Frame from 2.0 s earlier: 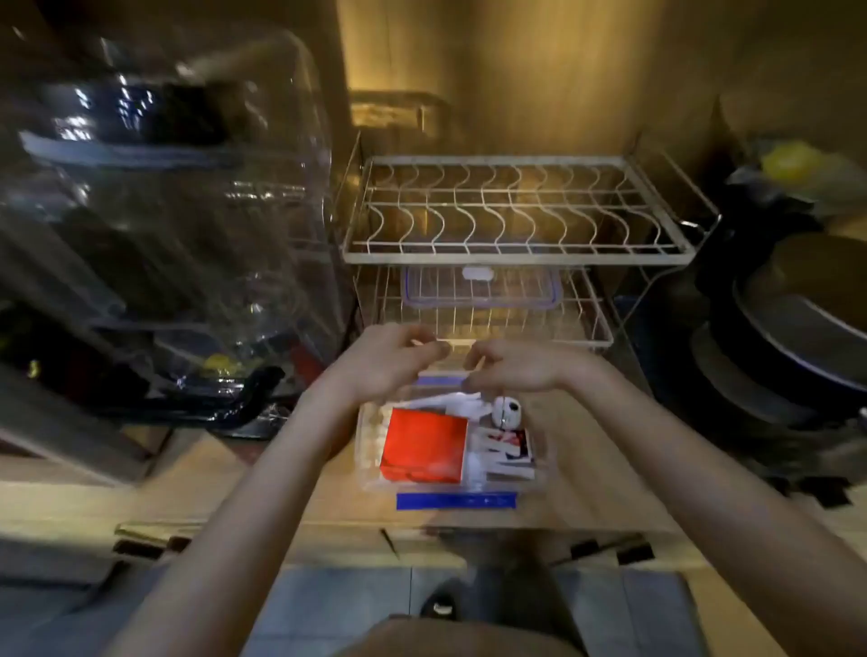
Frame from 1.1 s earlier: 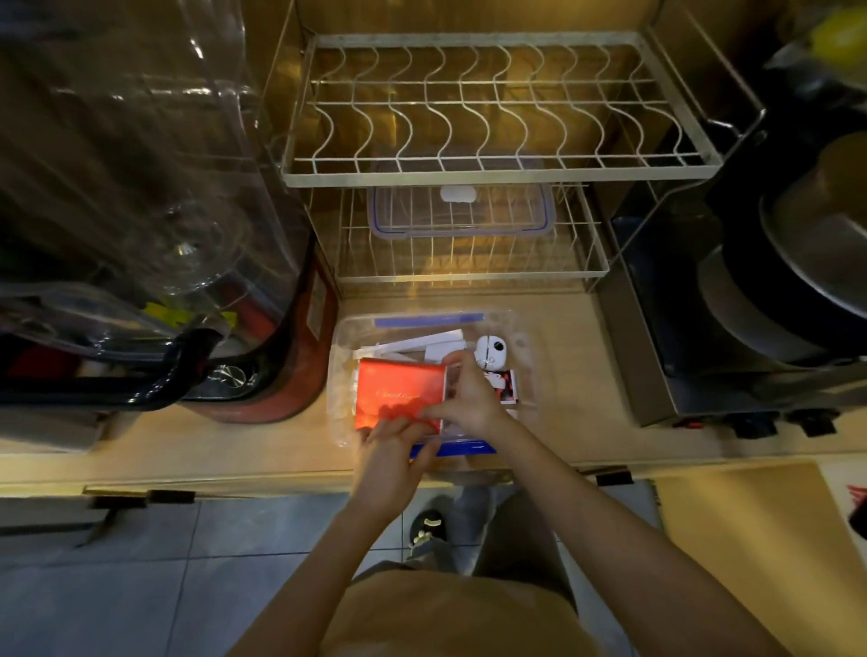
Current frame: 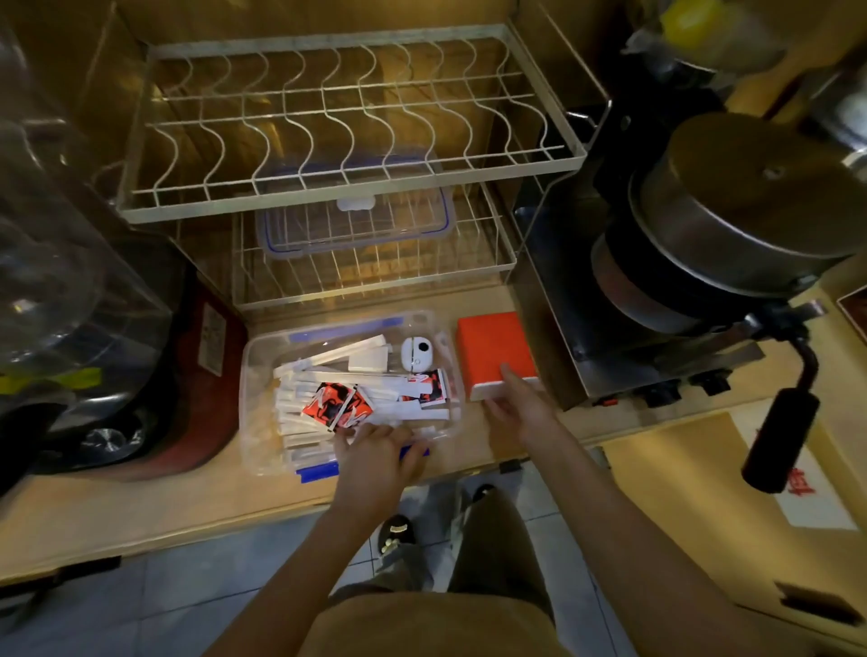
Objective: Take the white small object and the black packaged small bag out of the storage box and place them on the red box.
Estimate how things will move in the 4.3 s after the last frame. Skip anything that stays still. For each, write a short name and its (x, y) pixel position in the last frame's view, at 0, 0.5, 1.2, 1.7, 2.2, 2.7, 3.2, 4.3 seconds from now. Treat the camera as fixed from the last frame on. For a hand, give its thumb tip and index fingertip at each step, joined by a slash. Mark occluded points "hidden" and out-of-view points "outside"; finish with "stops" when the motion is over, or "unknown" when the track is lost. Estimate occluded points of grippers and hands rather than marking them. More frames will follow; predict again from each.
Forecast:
white charger block: (368, 358) (368, 358) (368, 358) (368, 358) (368, 358) (371, 354) (498, 323) (497, 344)
bunch of black and red sachets: (339, 405) (339, 405) (300, 411) (356, 405) (395, 397) stops
left hand: (420, 436)/(415, 432) (345, 431)/(339, 412) (320, 439)/(318, 446) (325, 441)/(317, 441) (378, 394)/(367, 372) (385, 396)/(368, 373) (413, 394)/(394, 372) (410, 398)/(407, 383)
right hand: (494, 364)/(500, 377) (470, 354)/(486, 333) (329, 394)/(358, 396) (375, 411)/(381, 402) (392, 362)/(390, 351) (386, 351)/(375, 330) (492, 335)/(507, 317) (412, 352)/(412, 323)

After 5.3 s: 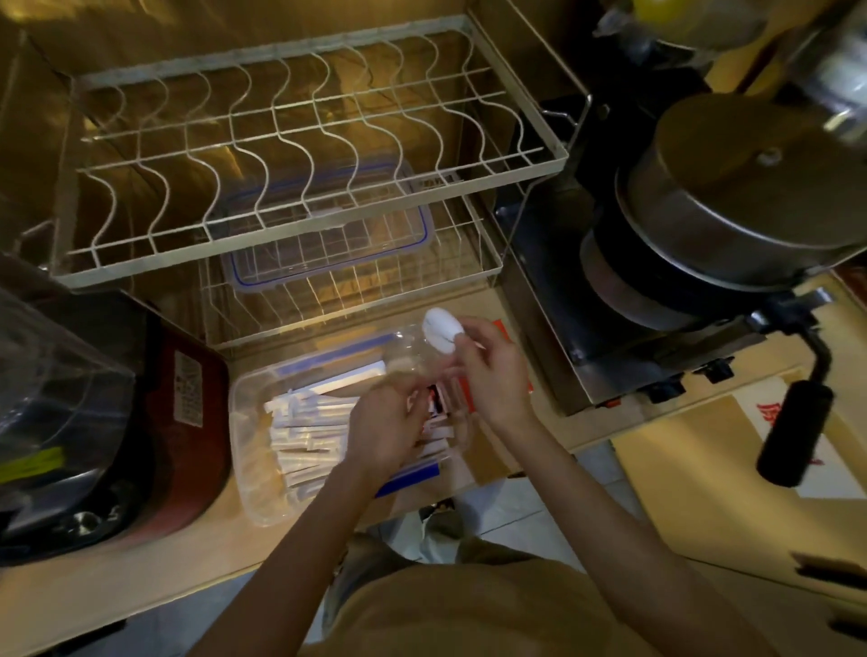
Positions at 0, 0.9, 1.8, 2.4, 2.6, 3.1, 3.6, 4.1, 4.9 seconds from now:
white oval gadget with black dot: (442, 329) (499, 366) (506, 368) stops
bunch of black and red sachets: (435, 402) hidden (386, 434) (405, 386) (416, 381) (440, 373) (419, 373) (397, 387) (387, 402)
bunch of long white paper-wrapped sticks: (332, 432) (332, 432) (332, 432) (354, 427) (352, 429) (336, 429) stops
left hand: (423, 386)/(433, 377) (481, 355)/(482, 315) (375, 458)/(364, 387) (353, 436)/(351, 395) (366, 432)/(356, 391) (426, 396)/(414, 383) (399, 378)/(409, 367) (381, 397)/(386, 381) (369, 397)/(385, 380)
right hand: (463, 335)/(453, 319) (496, 389)/(495, 380) (381, 431)/(399, 386) (403, 371)/(405, 375) (419, 359)/(425, 363) (444, 351)/(444, 346) (430, 349)/(422, 335) (404, 370)/(393, 354) (388, 390)/(389, 380)

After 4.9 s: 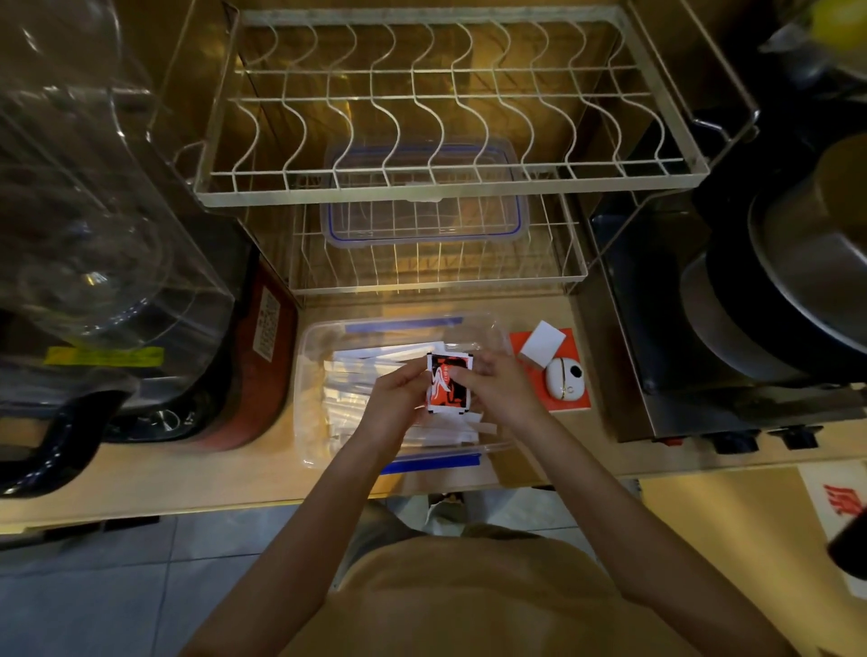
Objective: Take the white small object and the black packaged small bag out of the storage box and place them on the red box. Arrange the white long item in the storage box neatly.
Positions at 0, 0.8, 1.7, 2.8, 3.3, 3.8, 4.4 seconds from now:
bunch of black and red sachets: (448, 382) (515, 368) (474, 399) hidden (464, 429) stops
left hand: (433, 373)/(452, 360) (489, 428)/(490, 418) (436, 407)/(438, 395) (377, 413)/(383, 390) (372, 410)/(379, 397) (370, 409)/(378, 397) (386, 417)/(382, 379)
right hand: (451, 371)/(452, 362) (495, 359)/(502, 356) (478, 390)/(471, 390) (424, 404)/(414, 401) (379, 410)/(397, 341) (398, 441)/(388, 372) (383, 423)/(384, 406)

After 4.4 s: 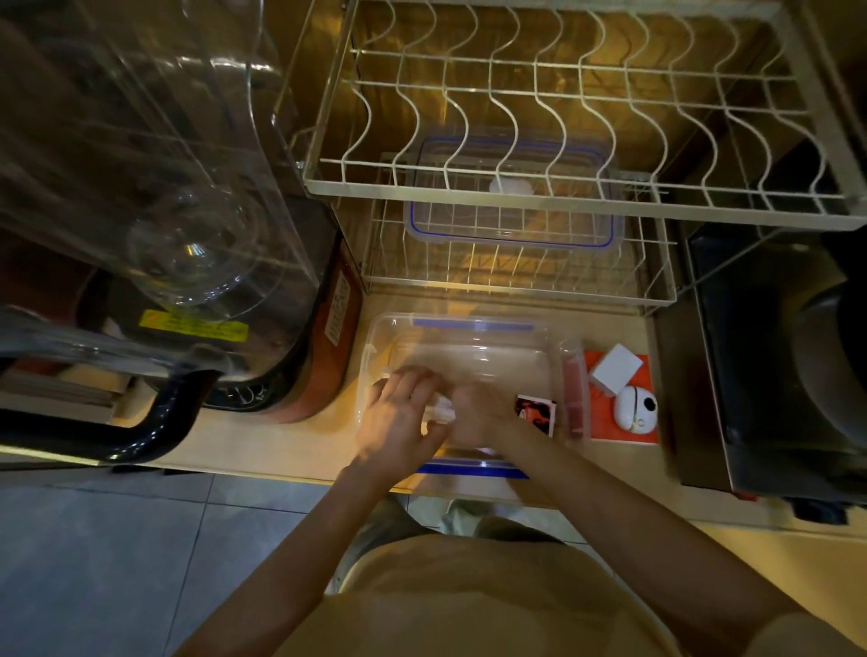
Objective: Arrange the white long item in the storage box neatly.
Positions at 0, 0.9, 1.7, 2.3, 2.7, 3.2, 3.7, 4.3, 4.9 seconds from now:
bunch of long white paper-wrapped sticks: (439, 410) (447, 369) (474, 400) (459, 385) (468, 389) (479, 387) (477, 380) (481, 396) (455, 423)
left hand: (445, 421)/(442, 380) (484, 390)/(474, 367) (496, 398)/(496, 388) (487, 384)/(472, 371) (492, 390)/(486, 382) (497, 393)/(491, 377) (492, 400)/(487, 387) (457, 411)/(462, 385) (435, 439)/(445, 398)
right hand: (436, 423)/(438, 404) (474, 349)/(459, 336) (452, 403)/(465, 336) (578, 403)/(585, 377) (578, 372)/(580, 344) (464, 412)/(469, 332) (457, 371)/(463, 354) (489, 387)/(494, 373) (466, 439)/(468, 410)

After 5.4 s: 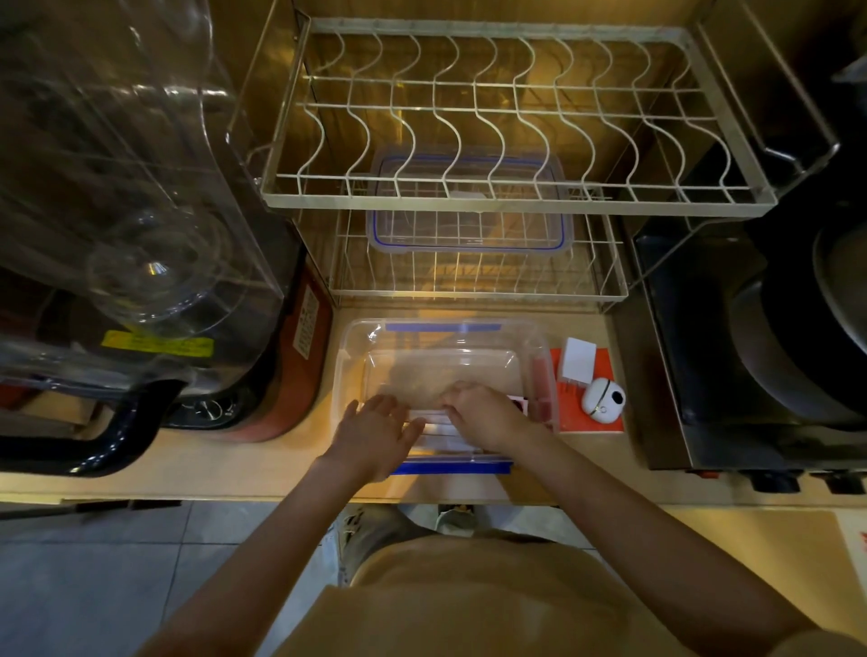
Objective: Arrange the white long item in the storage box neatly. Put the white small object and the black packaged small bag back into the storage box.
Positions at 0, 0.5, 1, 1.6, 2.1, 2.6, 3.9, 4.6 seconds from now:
bunch of black and red sachets: (516, 408) (516, 408) (516, 408) (516, 408) (505, 420) (496, 430) (494, 429) (500, 434)
left hand: (420, 417)/(413, 398) (427, 413)/(419, 420) (425, 413)/(418, 411) (424, 415)/(420, 402) (422, 413)/(420, 401) (450, 421)/(444, 399) (450, 418)/(444, 410) (590, 384)/(599, 329)
right hand: (448, 404)/(442, 404) (418, 429)/(425, 431) (416, 427)/(423, 407) (442, 435)/(427, 396) (447, 426)/(433, 396) (502, 411)/(488, 393) (493, 405)/(486, 397) (593, 411)/(613, 363)

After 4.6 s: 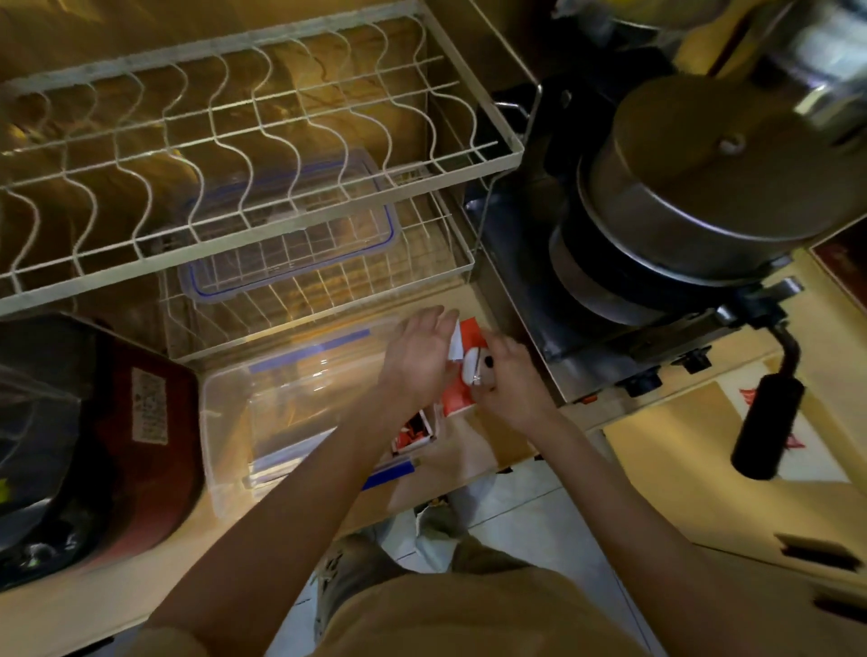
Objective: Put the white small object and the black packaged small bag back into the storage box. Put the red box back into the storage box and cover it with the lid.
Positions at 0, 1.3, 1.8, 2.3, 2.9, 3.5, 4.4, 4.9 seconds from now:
flat red box: (462, 367) (462, 367) (462, 367) (462, 367) (462, 367) (464, 367) (399, 311) (292, 396)
white charger block: (451, 341) (348, 371) (348, 370) (348, 370) (358, 371) stops
white oval gadget with black dot: (478, 367) hidden (378, 357) (383, 357) stops
left hand: (460, 359)/(452, 305) (359, 384)/(350, 348) unknown

